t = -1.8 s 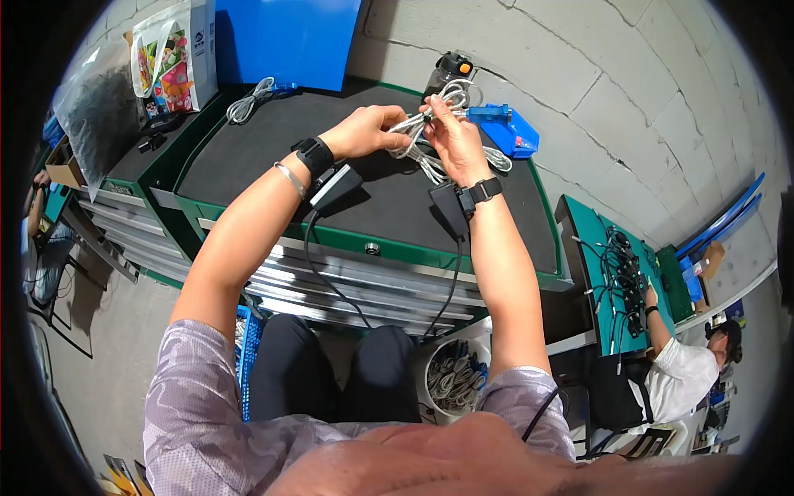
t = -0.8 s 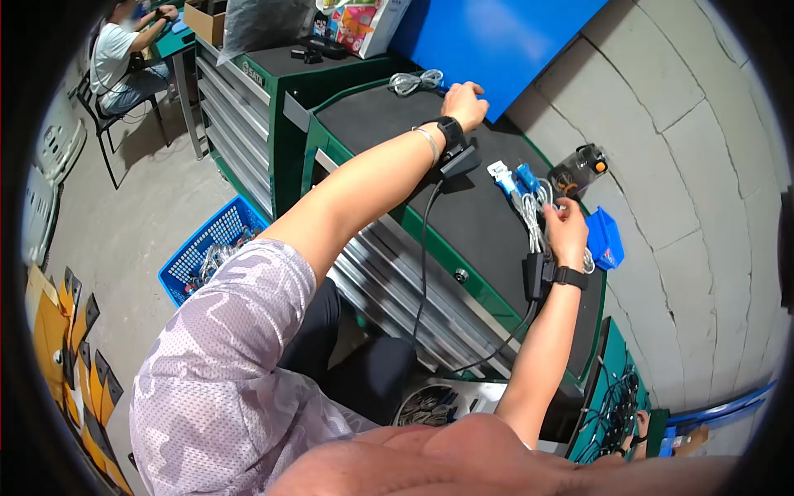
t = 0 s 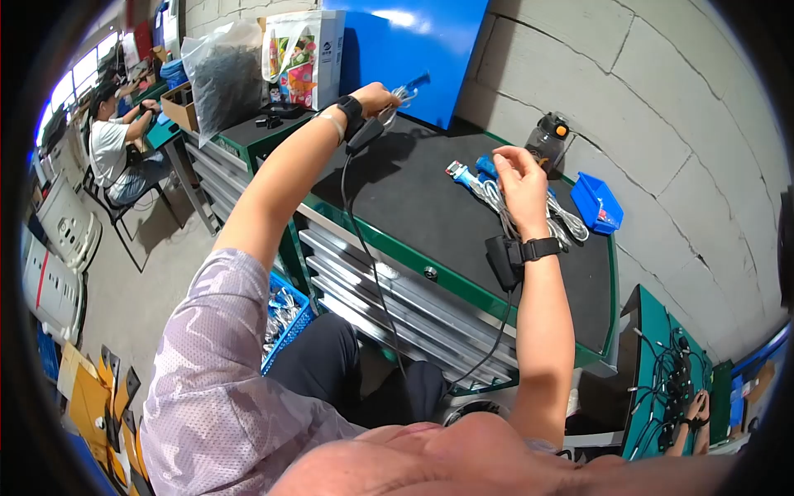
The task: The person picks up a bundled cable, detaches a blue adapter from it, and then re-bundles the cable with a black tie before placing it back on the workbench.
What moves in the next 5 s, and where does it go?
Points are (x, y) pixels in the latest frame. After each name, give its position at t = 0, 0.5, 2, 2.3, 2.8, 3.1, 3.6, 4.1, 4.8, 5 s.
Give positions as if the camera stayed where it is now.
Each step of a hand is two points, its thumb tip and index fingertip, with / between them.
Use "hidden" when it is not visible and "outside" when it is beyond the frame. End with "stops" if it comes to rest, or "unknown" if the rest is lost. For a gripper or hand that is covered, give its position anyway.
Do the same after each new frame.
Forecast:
coiled grey cable with blue adapter and black tie: (396, 102) (508, 149) (499, 156) (500, 155) (495, 153) (498, 154) (489, 158) (477, 148) (467, 130) (466, 130)
left hand: (402, 104)/(393, 109) (503, 137)/(504, 138) (496, 144)/(500, 158) (494, 143)/(497, 157) (493, 142)/(499, 159) (486, 129)/(495, 127) (476, 111)/(489, 121) (465, 101)/(471, 110) (482, 125)/(477, 137) (483, 125)/(477, 138)
right hand: (498, 160)/(496, 158) (500, 159)/(503, 149) (514, 156)/(498, 165) (513, 156)/(497, 165) (514, 156)/(500, 169) (513, 159)/(499, 166) (505, 163)/(487, 172) (487, 159)/(478, 157) (487, 158)/(480, 156) (483, 159)/(474, 159)

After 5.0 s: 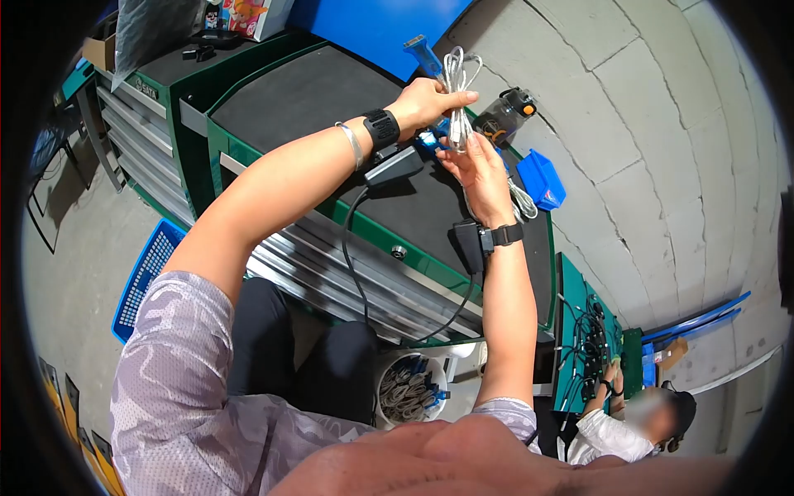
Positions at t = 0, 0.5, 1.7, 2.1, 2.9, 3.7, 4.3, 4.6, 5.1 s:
coiled grey cable with blue adapter and black tie: (459, 99) (466, 108) (485, 122) (509, 123) (517, 135) (517, 139) (487, 134) (492, 130) (507, 123)
left hand: (478, 99)/(459, 106) (483, 107)/(479, 121) (480, 77)/(483, 84) (484, 89)/(484, 111) (480, 157)/(478, 150) (492, 122)/(488, 132) (488, 92)/(482, 107) (486, 82)/(483, 107) (489, 88)/(486, 100)
right hand: (473, 136)/(456, 131) (478, 139)/(457, 135) (502, 131)/(470, 141) (525, 135)/(494, 132) (523, 137)/(501, 127) (526, 136)/(505, 126) (494, 137)/(471, 130) (497, 135)/(474, 129) (501, 136)/(501, 127)

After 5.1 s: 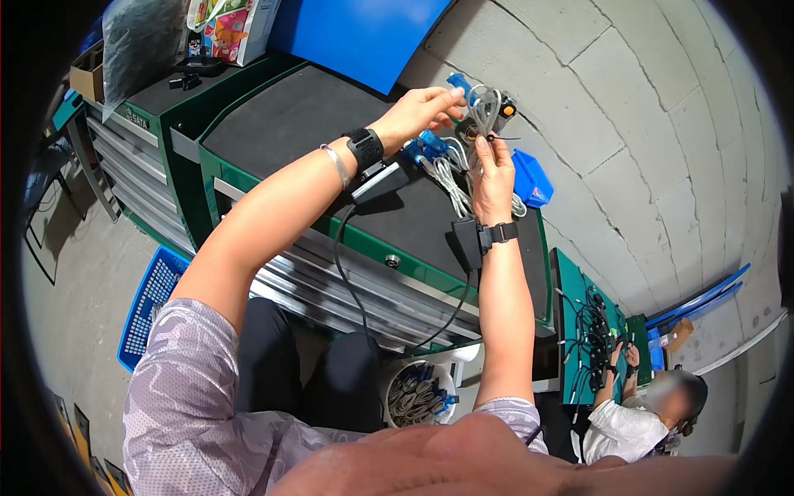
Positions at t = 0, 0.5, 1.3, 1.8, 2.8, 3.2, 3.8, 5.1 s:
coiled grey cable with blue adapter and black tie: (485, 126) (477, 127) (490, 131) (489, 127) (489, 145) (480, 149) (484, 145) (485, 140)
left hand: (464, 95)/(463, 106) (467, 106)/(465, 102) (466, 118)/(460, 138) (467, 126)/(467, 130) (469, 147)/(468, 144) (464, 175)/(472, 148) (474, 131)/(474, 128) (460, 145)/(471, 126)
right hand: (481, 139)/(480, 131) (476, 140)/(480, 131) (493, 138)/(482, 127) (471, 141)/(478, 137) (506, 140)/(490, 139) stops

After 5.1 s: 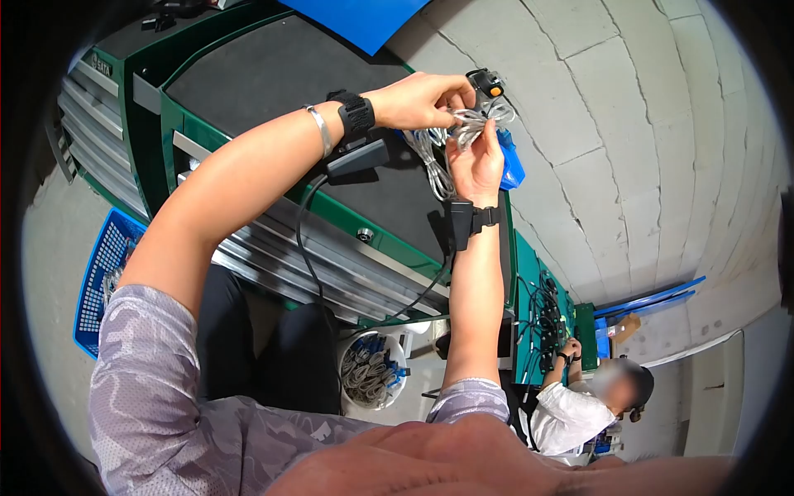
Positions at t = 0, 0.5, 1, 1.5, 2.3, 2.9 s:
coiled grey cable with blue adapter and black tie: (480, 120) (491, 116) (474, 115) (473, 112) (466, 132) (465, 112)
left hand: (456, 121)/(470, 103) (461, 89)/(453, 90) (482, 93)/(483, 75) (480, 83)/(480, 84) (484, 88)/(488, 85) (486, 83)/(492, 69)
right hand: (496, 119)/(472, 109) (479, 119)/(485, 113) (458, 123)/(463, 116) (459, 124)/(458, 110) (487, 118)/(464, 102) (462, 119)/(467, 120)

